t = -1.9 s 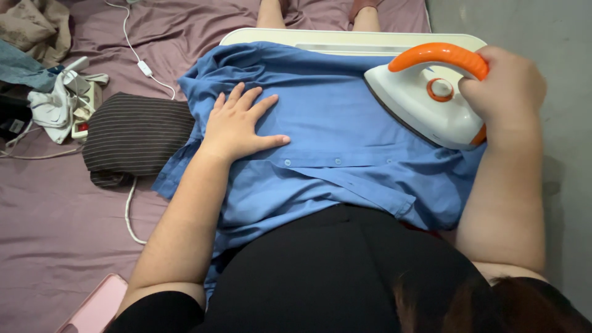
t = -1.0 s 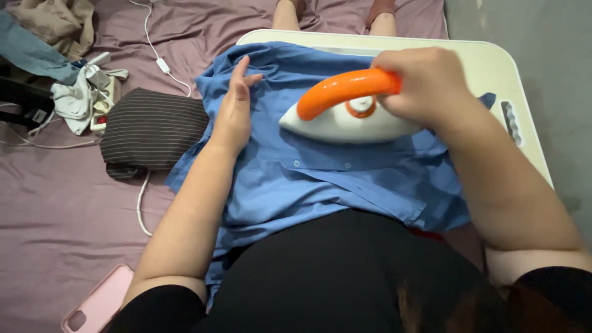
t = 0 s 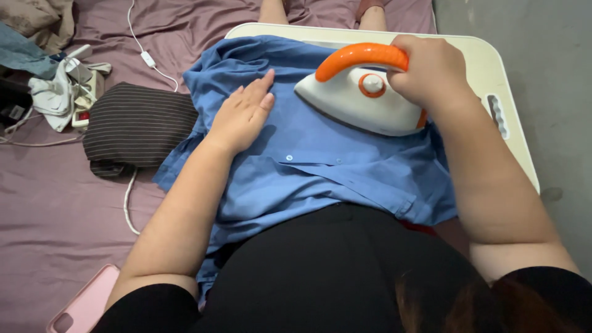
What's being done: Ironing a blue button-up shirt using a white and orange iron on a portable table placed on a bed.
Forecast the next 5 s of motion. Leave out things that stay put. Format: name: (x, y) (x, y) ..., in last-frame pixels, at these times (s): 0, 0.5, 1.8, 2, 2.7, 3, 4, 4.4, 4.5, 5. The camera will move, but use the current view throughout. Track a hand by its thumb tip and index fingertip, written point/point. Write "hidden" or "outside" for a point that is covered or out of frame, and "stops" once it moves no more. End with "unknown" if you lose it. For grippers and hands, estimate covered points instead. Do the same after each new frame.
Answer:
white and orange iron: (364, 92) (369, 116) (409, 121) (424, 100) (432, 97) (432, 112) (426, 107) (424, 124) (425, 117) (423, 125)
left hand: (269, 97)/(270, 72) (279, 116)/(284, 93) stops
right hand: (394, 74)/(391, 58) (403, 96)/(397, 81) (448, 109)/(439, 91) (463, 89)/(462, 68) (470, 85)/(475, 65) (470, 103)/(471, 85) (465, 96)/(468, 82) (463, 108)/(457, 93) (463, 102)/(463, 89) (462, 111)/(458, 95)

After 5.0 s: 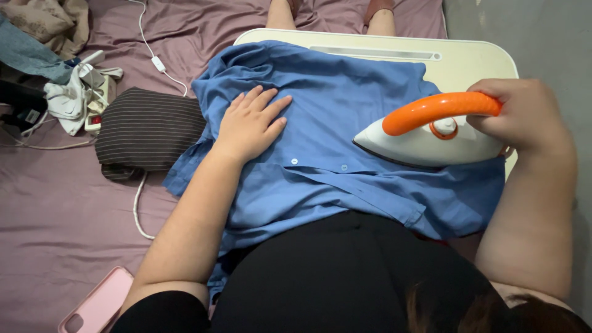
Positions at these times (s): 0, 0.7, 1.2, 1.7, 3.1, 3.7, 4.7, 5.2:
white and orange iron: (432, 132) (431, 98) (346, 112) (359, 127) (417, 126) (416, 106) (418, 79) (417, 88)
left hand: (284, 122)/(287, 98) (279, 119)/(282, 91) (263, 94)/(252, 64) (270, 94)/(261, 67) (294, 133)/(297, 105) (293, 133)/(296, 105) (293, 130)/(293, 100) (290, 126)/(288, 99)
right hand: (472, 119)/(468, 102) (469, 88)/(481, 69) (374, 94)/(368, 73) (393, 108)/(382, 88) (455, 112)/(450, 90) (454, 94)/(453, 76) (454, 63)/(457, 42) (458, 74)/(457, 53)

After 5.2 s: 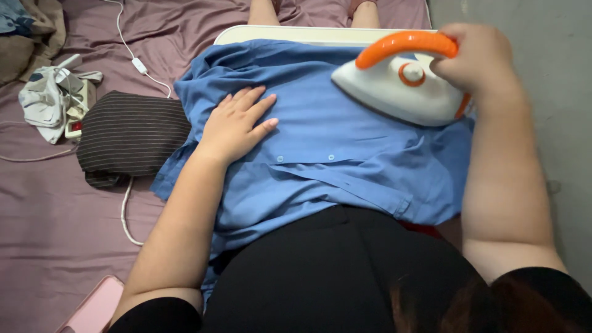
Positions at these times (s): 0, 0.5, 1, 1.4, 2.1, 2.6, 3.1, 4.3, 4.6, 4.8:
white and orange iron: (402, 80) (424, 81) (422, 103) (422, 93) (423, 96) (423, 100) (424, 117) (424, 108) (423, 117) (423, 105)
right hand: (441, 65)/(440, 43) (462, 68)/(464, 49) (463, 91)/(458, 71) (461, 78)/(463, 62) (462, 83)/(461, 66) (462, 88)/(461, 72) (465, 101)/(457, 83) (465, 97)/(464, 82) (464, 106)/(458, 89) (462, 94)/(464, 81)

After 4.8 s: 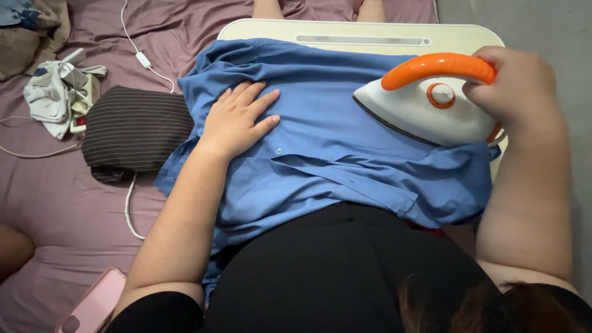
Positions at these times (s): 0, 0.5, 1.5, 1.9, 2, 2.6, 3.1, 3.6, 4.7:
white and orange iron: (429, 101) (428, 107) (427, 110) (433, 99) (432, 93) (422, 120) (432, 130) (448, 88) (358, 125)
left hand: (277, 120)/(276, 92) (277, 120)/(276, 91) (277, 121)/(274, 92) (276, 122)/(275, 93) (276, 123)/(275, 94) (277, 123)/(275, 93) (272, 125)/(271, 95) (272, 126)/(270, 92) (260, 88)/(258, 70)
right hand: (470, 90)/(472, 76) (468, 93)/(469, 79) (471, 99)/(470, 82) (472, 87)/(474, 69) (473, 82)/(475, 63) (461, 105)/(457, 87) (477, 114)/(463, 97) (481, 79)/(498, 53) (393, 109)/(381, 92)

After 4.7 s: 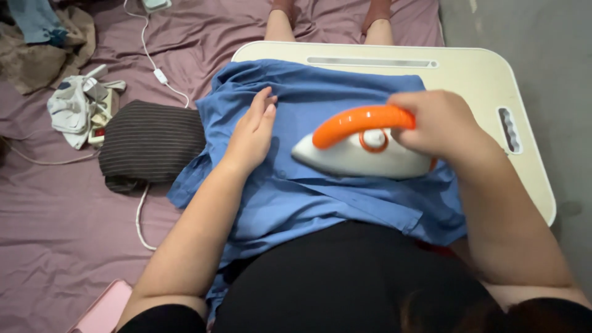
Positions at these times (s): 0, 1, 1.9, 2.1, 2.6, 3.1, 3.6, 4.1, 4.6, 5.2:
white and orange iron: (364, 144) (403, 149) (424, 137) (445, 115) (442, 124) (440, 110) (437, 120) (435, 134) (439, 119) (437, 124)
left hand: (271, 107)/(269, 89) (299, 142)/(296, 112) stops
right hand: (398, 130)/(388, 113) (438, 132)/(432, 117) (463, 124)/(462, 104) (485, 109)/(491, 87) (483, 114)/(488, 94) (480, 100)/(483, 80) (478, 108)/(481, 92) (477, 126)/(478, 111) (479, 108)/(483, 91) (477, 113)/(480, 99)

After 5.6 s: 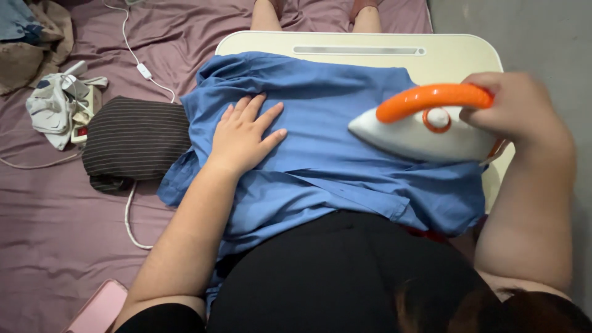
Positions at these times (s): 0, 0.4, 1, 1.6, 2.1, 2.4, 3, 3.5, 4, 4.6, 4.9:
white and orange iron: (426, 125) (426, 111) (426, 125) (428, 124) (432, 119) (438, 110) (442, 114) (445, 85) (328, 100) (348, 120) (359, 112)
left hand: (284, 134)/(279, 106) (284, 134)/(280, 105) (282, 134)/(278, 105) (283, 134)/(278, 105) (283, 134)/(278, 106) (283, 134)/(278, 106) (282, 134)/(277, 106) (279, 129)/(270, 101) (241, 75)/(242, 60) (257, 93)/(254, 70) (269, 105)/(272, 79)
right hand: (468, 117)/(461, 97) (465, 99)/(470, 82) (466, 111)/(467, 97) (469, 113)/(471, 98) (475, 109)/(475, 94) (479, 98)/(484, 80) (486, 102)/(489, 80) (493, 83)/(497, 58) (357, 78)/(351, 58) (380, 104)/(370, 88) (391, 92)/(383, 76)

